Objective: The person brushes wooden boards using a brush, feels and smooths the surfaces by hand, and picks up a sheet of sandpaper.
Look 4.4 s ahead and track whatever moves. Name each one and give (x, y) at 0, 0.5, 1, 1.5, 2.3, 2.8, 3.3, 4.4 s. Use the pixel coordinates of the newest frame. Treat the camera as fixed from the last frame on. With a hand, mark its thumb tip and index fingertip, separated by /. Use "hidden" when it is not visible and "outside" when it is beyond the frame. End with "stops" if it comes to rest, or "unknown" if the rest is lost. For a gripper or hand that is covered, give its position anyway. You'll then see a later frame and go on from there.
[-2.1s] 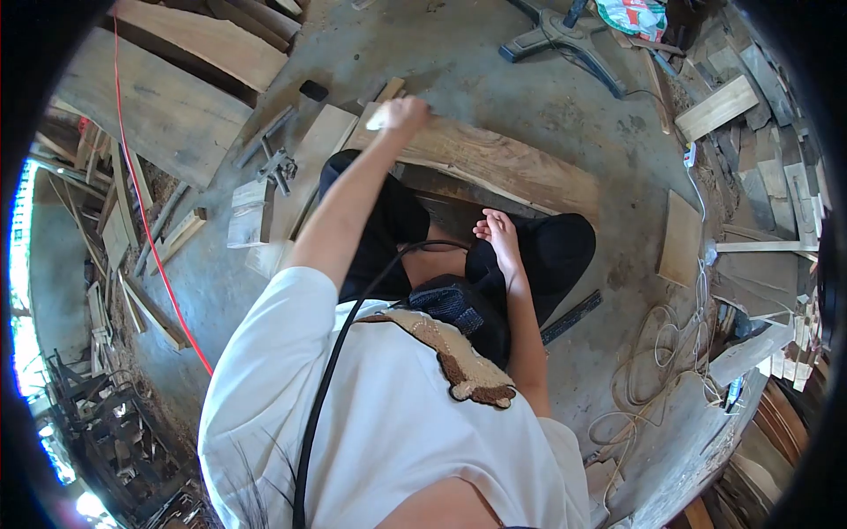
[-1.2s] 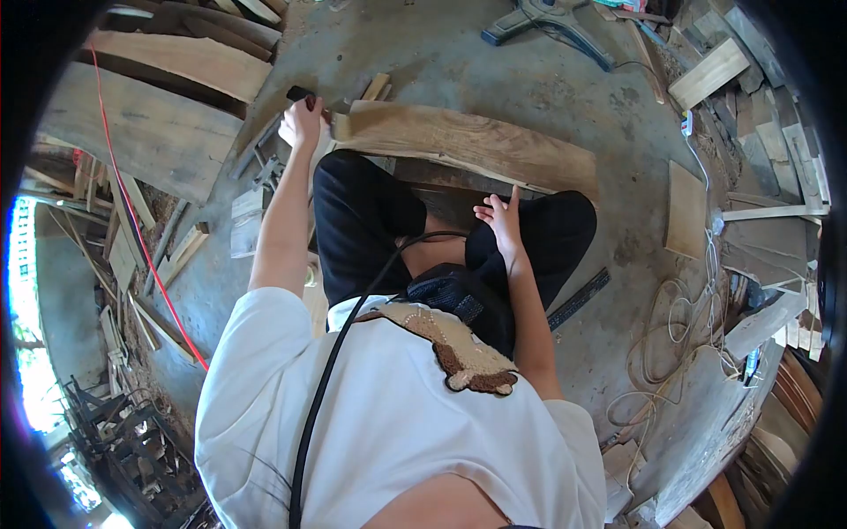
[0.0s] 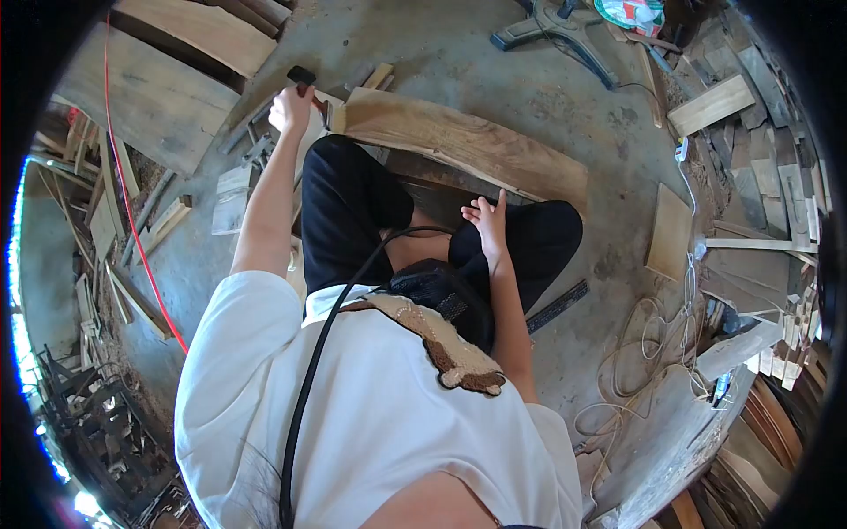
paintbrush with orange handle: (322, 108) (480, 147) (433, 121) (386, 112) (317, 100) (563, 174) (329, 105) (306, 109)
left hand: (315, 90)/(301, 100) (527, 169)/(525, 167) (410, 98)/(404, 103) (429, 113)/(426, 113) (321, 82)/(311, 83) (561, 168)/(554, 163) (315, 90)/(301, 95) (293, 94)/(278, 100)
right hand: (481, 198)/(504, 192) (481, 198)/(503, 190) (481, 199)/(498, 190) (480, 197)/(495, 189) (478, 196)/(488, 187) stops

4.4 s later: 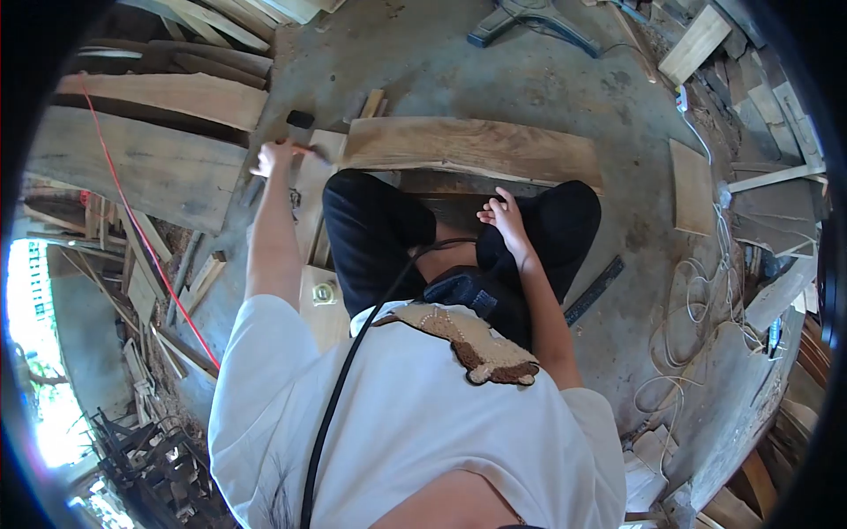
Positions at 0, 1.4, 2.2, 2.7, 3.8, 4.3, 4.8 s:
paintbrush with orange handle: (311, 151) (283, 179) (480, 143) (452, 157) (431, 150) (549, 148) (427, 135)
left hand: (295, 140)/(282, 148) (274, 156)/(265, 166) (471, 172)/(466, 164) (419, 204)/(412, 173) (413, 201)/(401, 173) stops
right hand: (490, 199)/(495, 188) (490, 200)/(491, 191) (482, 170)/(492, 161) (452, 177)/(457, 180) (443, 134)/(454, 143) (551, 133)/(555, 136) (442, 116)/(450, 125)

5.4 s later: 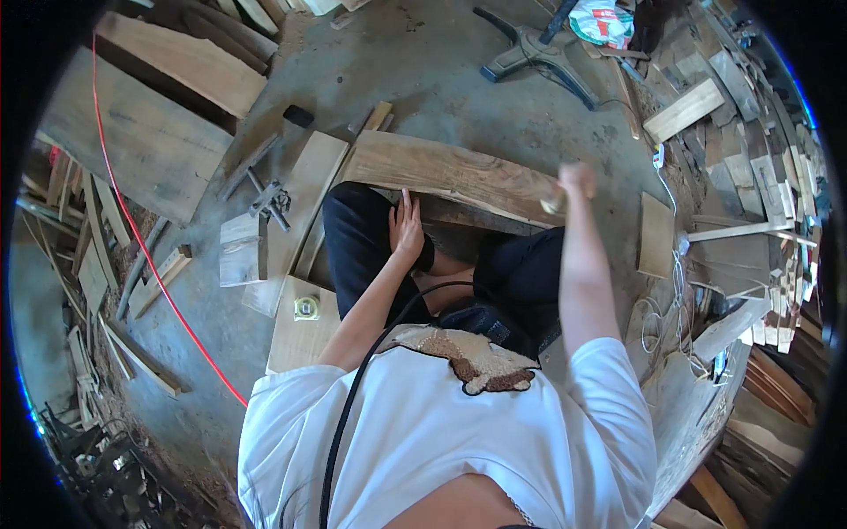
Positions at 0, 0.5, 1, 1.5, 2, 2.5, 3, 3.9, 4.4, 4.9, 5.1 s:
paintbrush with orange handle: (559, 197) (479, 153) (497, 168) (526, 182) (505, 179) (472, 187) (471, 188) (472, 188) (474, 188) (569, 205) (505, 174)
left hand: (415, 226)/(414, 198) (415, 226)/(413, 199) (419, 228)/(418, 199) (419, 228)/(417, 200) (420, 226)/(421, 202) (85, 280)/(71, 293) unknown
right hand: (568, 172)/(569, 177) (495, 139)/(501, 152) (499, 159)/(504, 164) (550, 173)/(549, 185) (506, 182)/(512, 188) (475, 176)/(484, 179) (472, 181)/(482, 185) (473, 181)/(482, 185) (479, 181)/(488, 185) (578, 187)/(580, 197) (508, 163)/(511, 168)

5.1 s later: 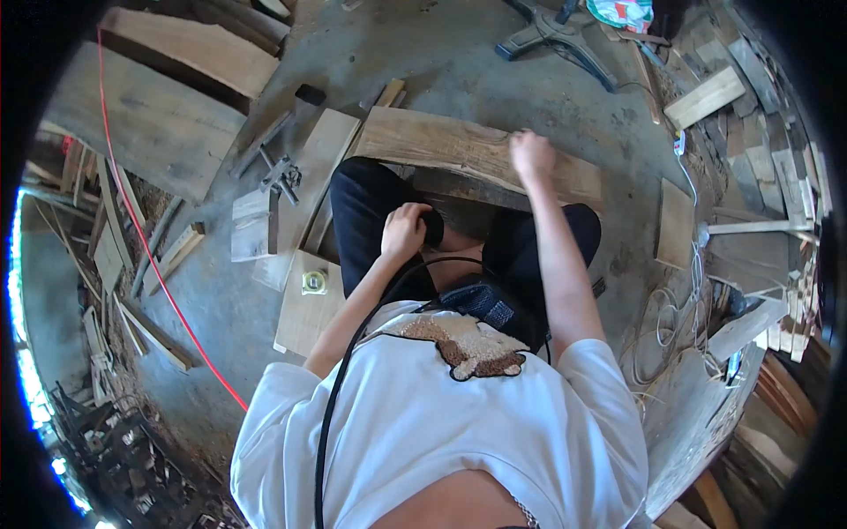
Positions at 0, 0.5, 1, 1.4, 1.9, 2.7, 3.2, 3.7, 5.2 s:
paintbrush with orange handle: (515, 148) (504, 153) (507, 139) (467, 139) (625, 199) (508, 156) (517, 168) (460, 215) (322, 318)
left hand: (418, 219)/(425, 206) (410, 186)/(408, 156) (410, 187)/(409, 159) (410, 191)/(406, 163) (413, 190)/(404, 162) (415, 193)/(408, 166) (420, 198)/(409, 168) (439, 220)/(448, 210) (337, 280)/(337, 279)
right hand: (517, 137)/(521, 142) (525, 138)/(526, 149) (526, 130)/(525, 136) (492, 131)/(489, 134) (633, 190)/(636, 196) (533, 148)/(531, 154) (529, 165)/(528, 161) (477, 224)/(477, 207) (482, 184)/(485, 175)

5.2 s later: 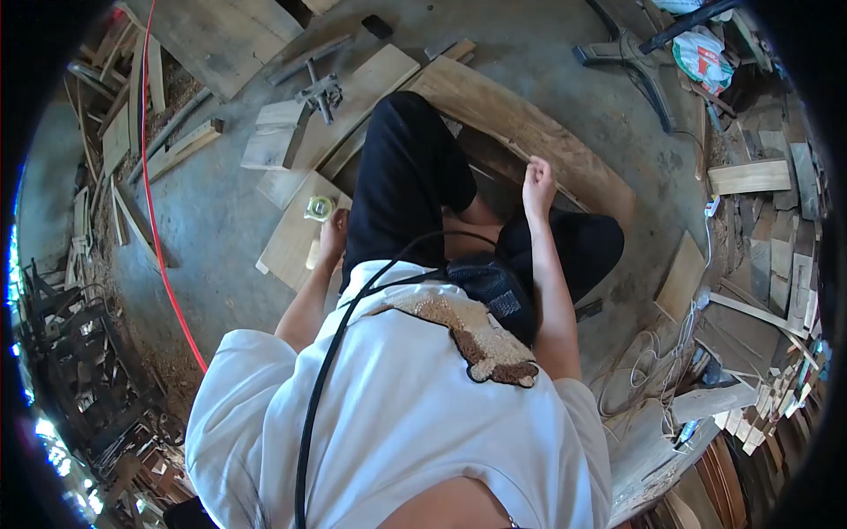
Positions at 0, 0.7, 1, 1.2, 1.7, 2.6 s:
sheet of sandpaper: (439, 48) (439, 48) (439, 48) (439, 48) (442, 42) (436, 1)
left hand: (346, 211)/(346, 211) (376, 96)/(372, 100) (423, 65)/(422, 62) (432, 58)/(431, 48) (431, 19)/(432, 18) outside
right hand: (527, 164)/(532, 157) (511, 149)/(536, 132) stops

